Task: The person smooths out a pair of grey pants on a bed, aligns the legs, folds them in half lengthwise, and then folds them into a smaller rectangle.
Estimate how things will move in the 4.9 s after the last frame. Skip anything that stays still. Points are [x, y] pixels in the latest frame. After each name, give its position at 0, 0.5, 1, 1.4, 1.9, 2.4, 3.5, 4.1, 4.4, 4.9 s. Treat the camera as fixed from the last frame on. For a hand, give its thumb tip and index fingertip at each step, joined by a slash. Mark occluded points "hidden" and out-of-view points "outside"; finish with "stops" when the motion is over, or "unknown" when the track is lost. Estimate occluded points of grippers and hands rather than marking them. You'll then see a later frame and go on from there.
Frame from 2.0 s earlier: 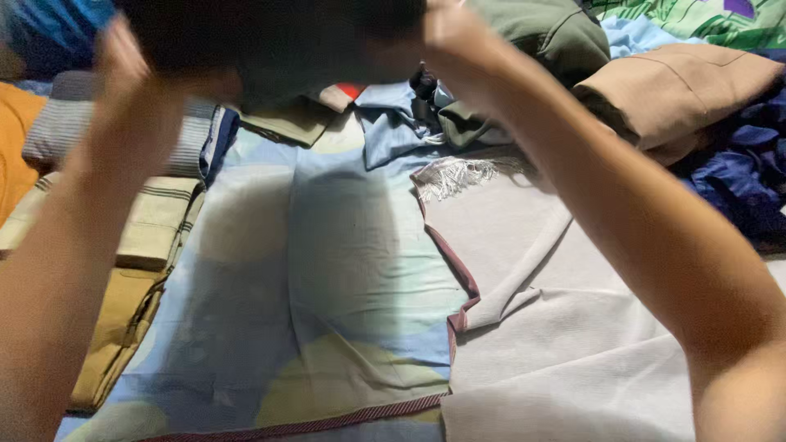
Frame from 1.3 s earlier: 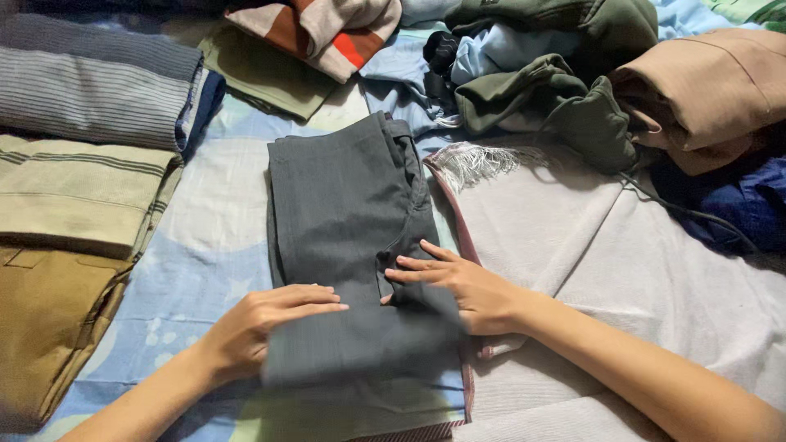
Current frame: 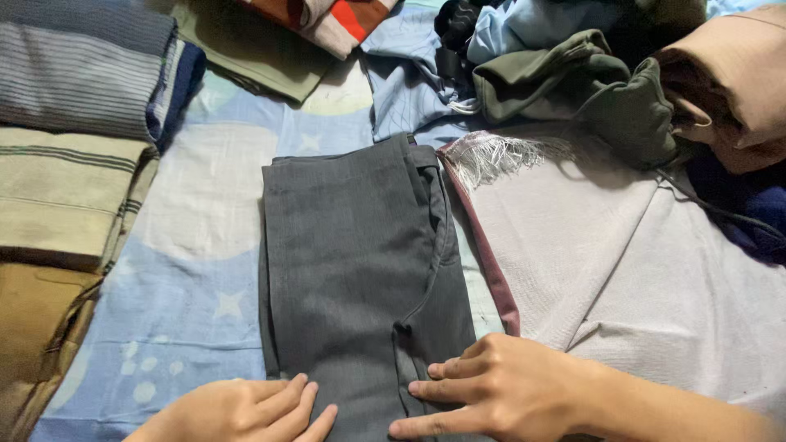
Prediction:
grey pants: [362, 297] [366, 305] [381, 333] [389, 342] [395, 330] [375, 298] [361, 317] [357, 317] [359, 314] [357, 271]
left hand: [291, 421]/[329, 405] outside/[306, 340] [421, 294]/[412, 265] [442, 326]/[439, 285] [421, 329]/[429, 269] [374, 367]/[400, 336] outside/[322, 403] outside/[302, 431] outside/[303, 431] [294, 301]/[299, 339]
right hand: [461, 425]/[394, 419] outside/[403, 439] outside outside outside [454, 328]/[429, 318] [453, 440]/[423, 409] [472, 428]/[397, 386] [490, 438]/[390, 409] [440, 293]/[431, 309]

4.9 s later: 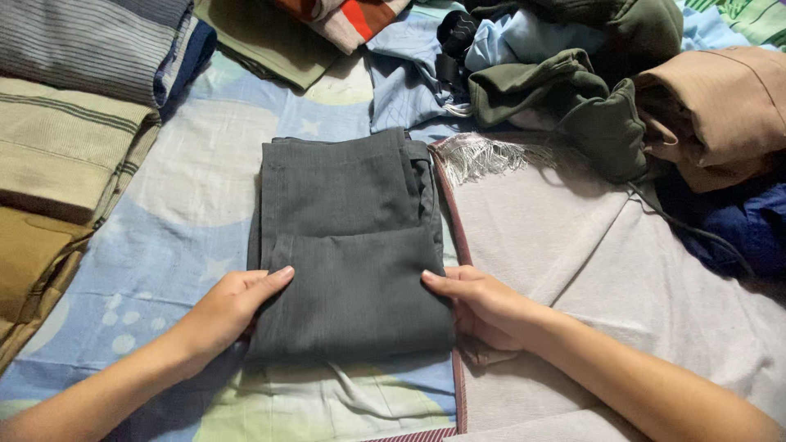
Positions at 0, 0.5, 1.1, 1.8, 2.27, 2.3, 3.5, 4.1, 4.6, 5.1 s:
grey pants: [350, 249] [350, 250] [348, 246] [348, 231] [345, 254] [347, 264] [353, 256] [357, 247] stops
left hand: [287, 272]/[288, 310] [266, 271]/[247, 209] [240, 297]/[309, 246] [254, 310]/[298, 246] [261, 285]/[291, 258] [259, 288]/[289, 264] [284, 245]/[283, 276] [289, 278]/[306, 227] stops
right hand: [427, 276]/[417, 292] [425, 277]/[431, 239] [452, 303]/[395, 246] [429, 257]/[389, 231] [431, 297]/[386, 257] [436, 299]/[387, 263] [335, 271]/[311, 219] [336, 216]/[371, 193] [342, 221]/[383, 195] [347, 220]/[383, 188]

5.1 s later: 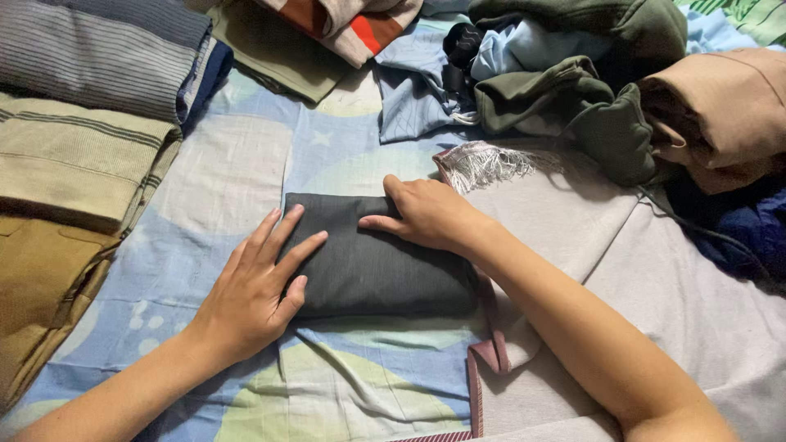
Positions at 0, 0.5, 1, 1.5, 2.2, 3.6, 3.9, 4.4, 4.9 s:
grey pants: [378, 258] [380, 259] [376, 257] [372, 260] [374, 262] [386, 272] [385, 276] [375, 279] [372, 309]
left hand: [303, 284]/[323, 236] [306, 274]/[308, 221] [302, 267]/[280, 215] [304, 267]/[292, 238] [306, 265]/[297, 238] [299, 297]/[334, 261] [301, 292]/[333, 260] [299, 260]/[313, 244] [297, 282]/[319, 278]
right hand: [363, 228]/[398, 196] [366, 223]/[402, 206] [366, 224]/[409, 224] [369, 229]/[411, 227] [375, 226]/[397, 227] [395, 238]/[390, 212] [399, 236]/[389, 202] [440, 250]/[455, 241] [425, 266]/[427, 232]

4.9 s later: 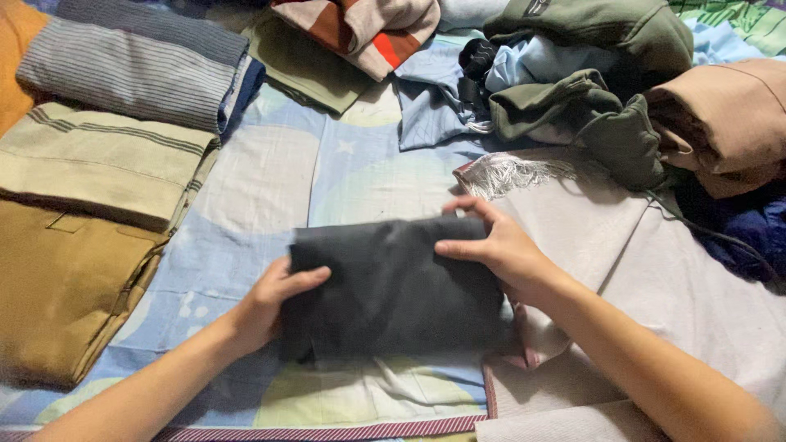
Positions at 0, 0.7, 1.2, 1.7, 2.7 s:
grey pants: [395, 289] [379, 284] [305, 273] [47, 136] [80, 132]
left hand: [325, 270]/[343, 268] [337, 266]/[334, 230] [256, 286]/[270, 186] outside [336, 257]/[343, 214]
right hand: [439, 256]/[440, 226] [438, 257]/[428, 253] [393, 248]/[387, 250] [150, 123]/[164, 124] [507, 197]/[506, 161]

